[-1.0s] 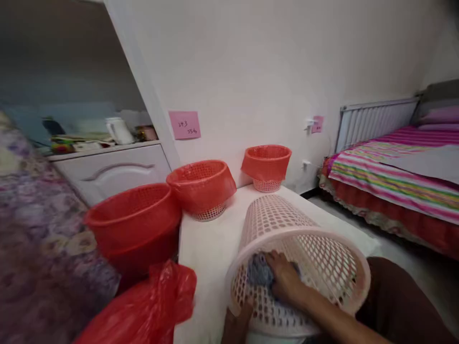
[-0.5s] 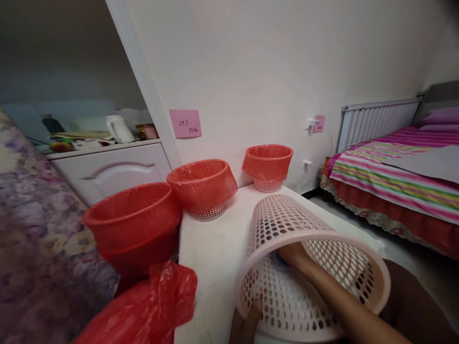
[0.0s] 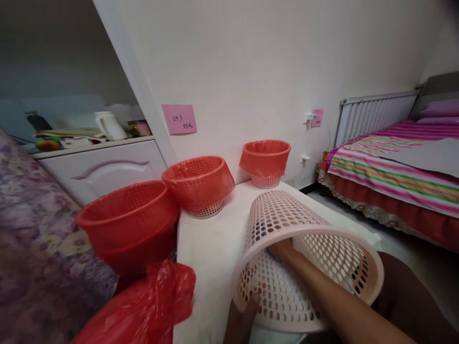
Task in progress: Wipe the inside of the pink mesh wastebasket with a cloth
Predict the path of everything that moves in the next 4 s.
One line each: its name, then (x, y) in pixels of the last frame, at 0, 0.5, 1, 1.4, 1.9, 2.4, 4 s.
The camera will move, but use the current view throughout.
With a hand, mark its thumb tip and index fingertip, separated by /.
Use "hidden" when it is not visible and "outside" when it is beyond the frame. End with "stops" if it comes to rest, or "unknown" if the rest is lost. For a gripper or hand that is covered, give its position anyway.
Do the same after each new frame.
pink mesh wastebasket: (300, 256) (301, 257) (305, 255) (298, 256) (299, 257) (294, 254) (286, 253)
blue-gray cloth: hidden hidden hidden (265, 256) (281, 253) (264, 255) hidden
left hand: (254, 290)/(241, 267) (252, 293)/(242, 270) (262, 292)/(254, 270) (256, 292)/(244, 269) (254, 289)/(238, 265) (254, 292)/(240, 268) (242, 285)/(234, 267)

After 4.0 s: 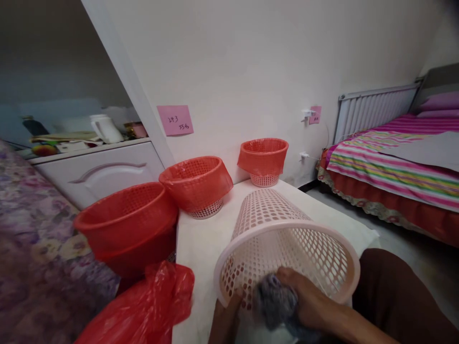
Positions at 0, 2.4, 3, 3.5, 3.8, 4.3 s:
pink mesh wastebasket: (283, 251) (286, 249) (285, 248) (285, 249) (294, 248) (287, 247)
blue-gray cloth: hidden hidden (259, 266) (266, 235) (267, 255) (268, 307)
left hand: (239, 284)/(232, 267) (250, 288)/(236, 268) (252, 286)/(240, 267) (247, 286)/(236, 267) (254, 288)/(244, 269) (247, 284)/(241, 264)

